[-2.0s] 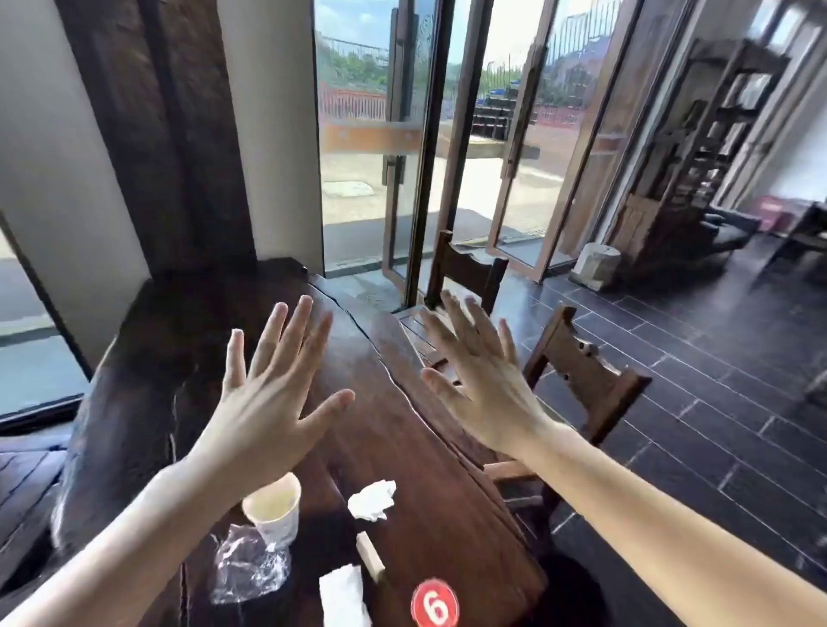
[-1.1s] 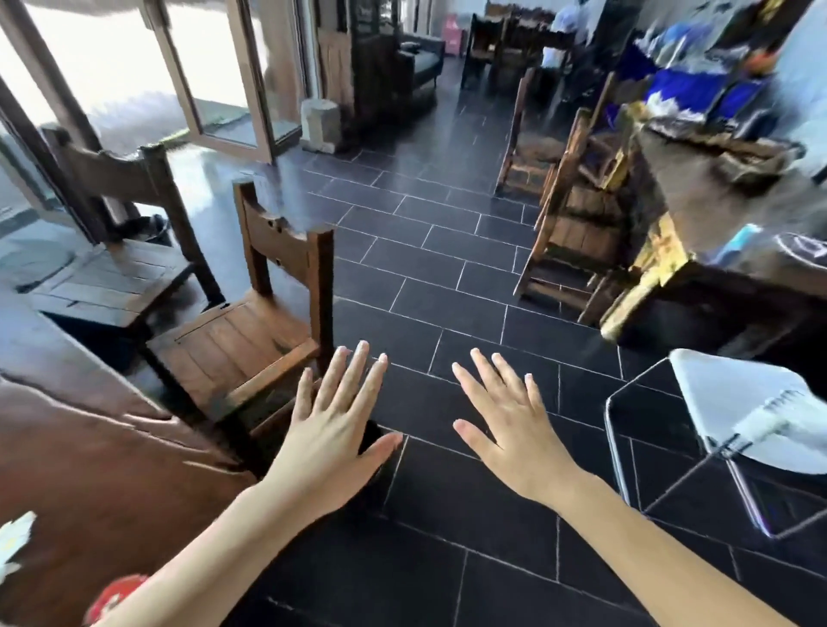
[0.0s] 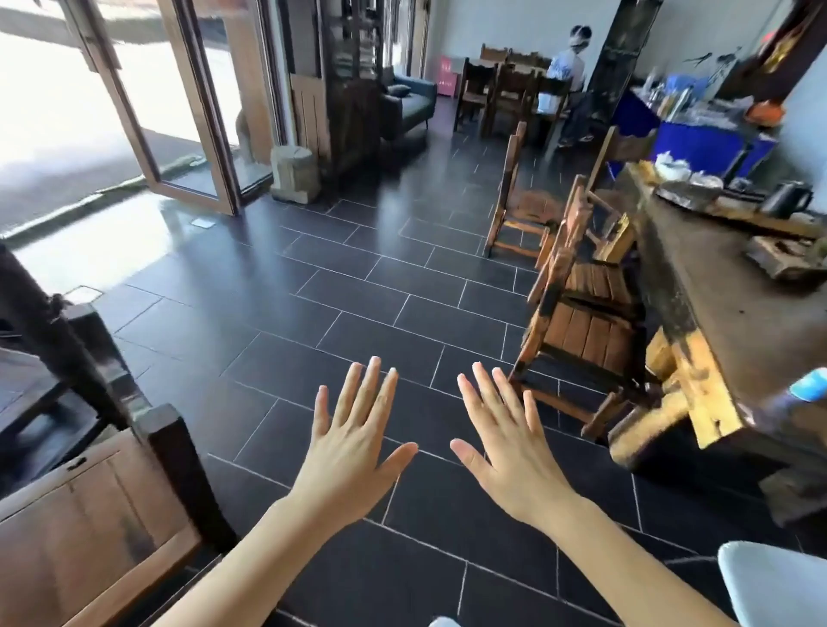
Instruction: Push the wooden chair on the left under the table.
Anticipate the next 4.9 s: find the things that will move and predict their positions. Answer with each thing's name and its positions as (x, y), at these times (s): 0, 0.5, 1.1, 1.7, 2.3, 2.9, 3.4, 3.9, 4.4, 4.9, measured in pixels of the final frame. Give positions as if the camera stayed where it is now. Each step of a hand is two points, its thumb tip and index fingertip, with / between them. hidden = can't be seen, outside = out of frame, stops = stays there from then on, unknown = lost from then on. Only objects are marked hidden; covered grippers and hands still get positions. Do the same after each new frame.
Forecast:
wooden chair with orange-brown seat: (103, 511) (103, 511) (103, 511) (103, 511) (103, 511) (92, 475) stops
left hand: (413, 439)/(390, 362) (343, 263)/(307, 230) (177, 227)/(114, 217) (89, 263)/(17, 288) (175, 385)/(147, 425) (174, 420)/(147, 446) (177, 414)/(144, 439) (144, 428)/(133, 452) (147, 426)/(133, 451) (156, 416)/(130, 442)
right hand: (456, 435)/(463, 371) (370, 255)/(363, 229) (176, 207)/(149, 187) (78, 250)/(30, 240) (77, 315)/(43, 325) (83, 339)/(50, 344) (74, 336)/(53, 342) (80, 334)/(52, 342) (78, 346)/(58, 350) (90, 335)/(61, 343)

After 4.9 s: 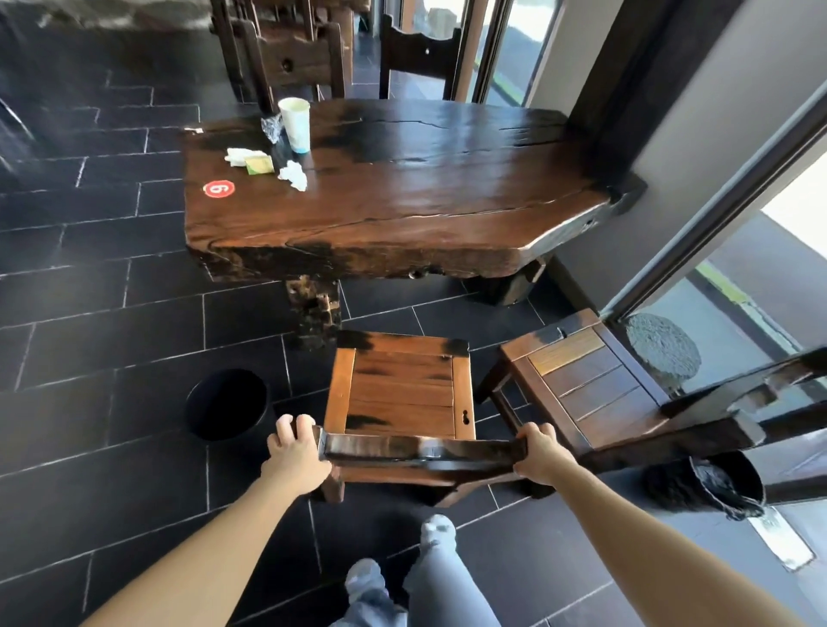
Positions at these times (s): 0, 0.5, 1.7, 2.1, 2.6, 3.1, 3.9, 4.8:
wooden chair with orange-brown seat: (404, 414) (404, 414) (416, 368) (430, 348) (443, 335) (437, 342) (430, 349) (434, 349)
left hand: (325, 459)/(312, 425) (323, 460)/(312, 433) (340, 435)/(332, 401) (359, 403)/(348, 375) (400, 390)/(379, 361) (403, 403)/(387, 378) (407, 400)/(389, 373) (396, 409)/(392, 370)
right hand: (511, 466)/(517, 439) (519, 475)/(521, 445) (530, 378)/(530, 377) (534, 356)/(520, 359) (542, 326)/(535, 335) (541, 328)/(536, 335) (534, 342)/(531, 342) (539, 346)/(544, 323)

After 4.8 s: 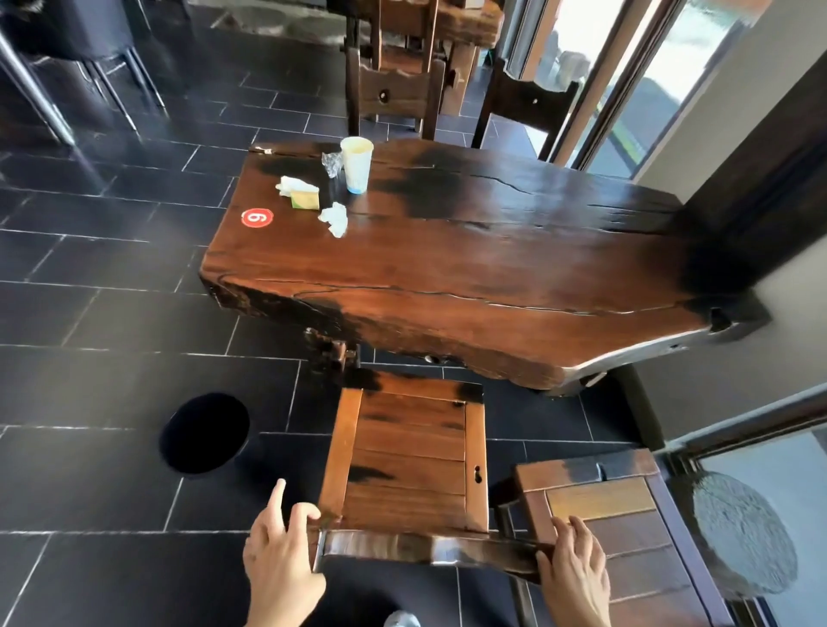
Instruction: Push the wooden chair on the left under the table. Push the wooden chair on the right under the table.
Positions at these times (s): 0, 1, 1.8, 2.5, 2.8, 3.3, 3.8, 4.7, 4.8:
wooden chair with orange-brown seat: (411, 476) (419, 438) (415, 437) (404, 445) (406, 442) (416, 443) stops
left hand: (307, 582)/(319, 526) (352, 498)/(349, 457) (321, 485)/(336, 455) (297, 508)/(317, 466) (311, 495)/(322, 459) (499, 502)/(484, 442) outside outside outside
right hand: (535, 545)/(553, 509) (541, 458)/(551, 438) (551, 472)/(555, 449) (523, 490)/(537, 469) (504, 480)/(520, 461) (611, 592)/(633, 539) outside outside outside

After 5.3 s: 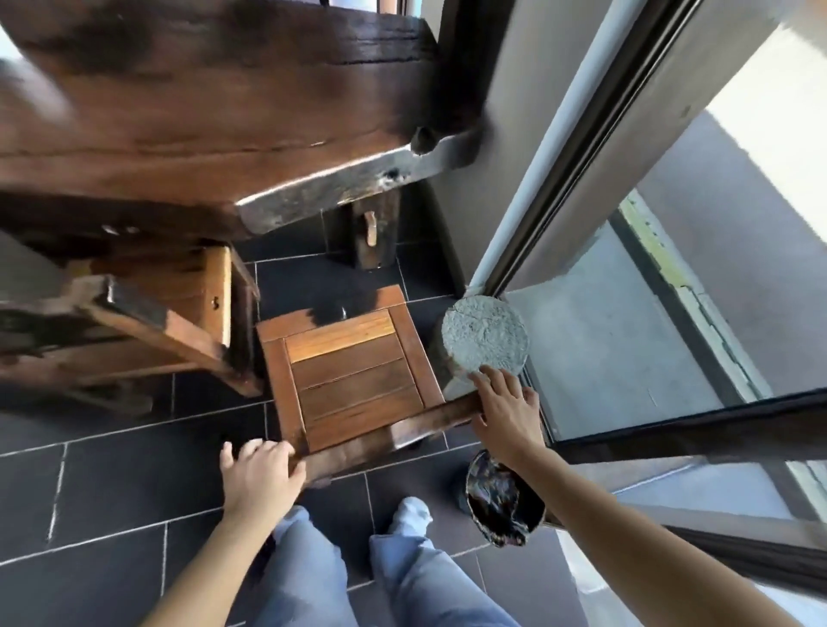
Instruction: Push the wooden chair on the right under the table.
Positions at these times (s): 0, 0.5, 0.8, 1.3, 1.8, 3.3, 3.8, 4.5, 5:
wooden chair with one pale slat: (359, 394) (356, 392) (360, 390) (346, 347) (332, 310) (302, 292) stops
left hand: (306, 462)/(301, 450) (276, 551)/(265, 484) (282, 540)/(274, 475) (266, 464)/(257, 401) (258, 357)/(250, 315) (172, 303)/(168, 255) (171, 295)/(162, 256) (162, 289)/(162, 255) (161, 302)/(163, 268)
right hand: (477, 413)/(470, 371) (475, 405)/(499, 369) (474, 395)/(492, 367) (450, 328)/(466, 301) (430, 272)/(450, 251) (362, 258)/(380, 238) (361, 262)/(382, 241) (383, 269)/(369, 248) (386, 277)/(371, 254)

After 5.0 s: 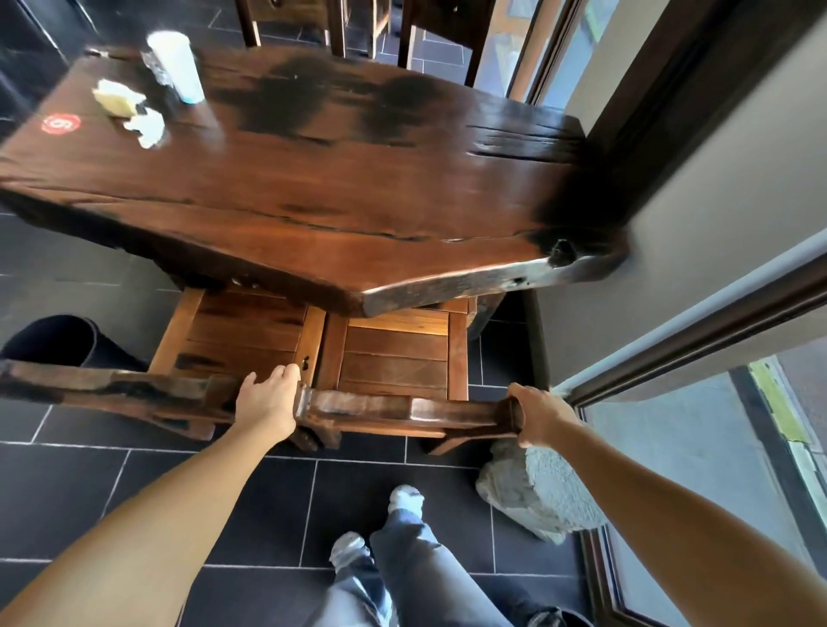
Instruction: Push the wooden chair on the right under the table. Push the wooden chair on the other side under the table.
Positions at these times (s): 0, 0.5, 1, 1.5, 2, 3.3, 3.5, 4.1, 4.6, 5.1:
wooden chair with orange-brown seat: (220, 362) (220, 362) (220, 362) (220, 362) (228, 366) (233, 383) (228, 385) (223, 358) stops
left hand: (287, 414)/(297, 375) (283, 436)/(297, 402) (284, 448)/(293, 410) (254, 410)/(258, 382) (77, 411)/(95, 370) (80, 422)/(85, 394) (67, 441)/(65, 392) outside outside outside
right hand: (524, 441)/(509, 405) (535, 457)/(517, 421) (526, 470)/(515, 426) (429, 381)/(416, 379) (214, 435)/(208, 374) (217, 449)/(215, 397) (201, 456)/(212, 401) (123, 434)/(139, 378) outside outside

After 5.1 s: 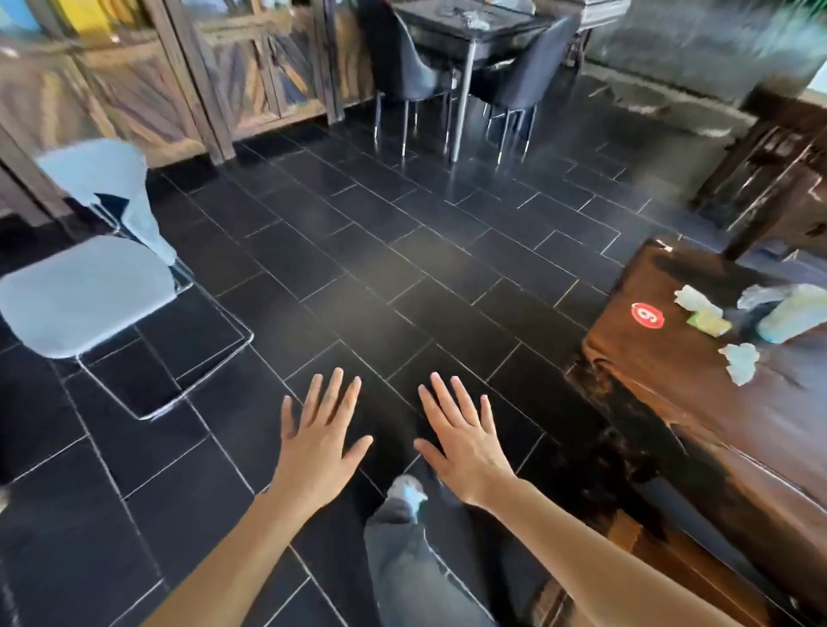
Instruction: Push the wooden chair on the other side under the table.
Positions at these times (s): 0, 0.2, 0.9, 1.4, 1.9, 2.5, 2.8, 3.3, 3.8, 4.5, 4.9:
wooden chair with dark-edged seat: (782, 213) (782, 213) (782, 213) (782, 213) (782, 213) (782, 213) (782, 213) (782, 213) (782, 213) outside outside
left hand: (368, 428)/(353, 371) (360, 331)/(349, 279) (473, 148)/(473, 116) (588, 103)/(596, 84) (681, 98)/(691, 84) (789, 87)/(805, 79) outside outside outside outside outside
right hand: (417, 435)/(424, 383) (403, 329)/(409, 291) (486, 162)/(498, 141) (599, 136)/(621, 122) (698, 119)/(720, 110) (792, 106)/(822, 97) outside outside outside (812, 192)/(810, 192) (808, 192)/(809, 192)

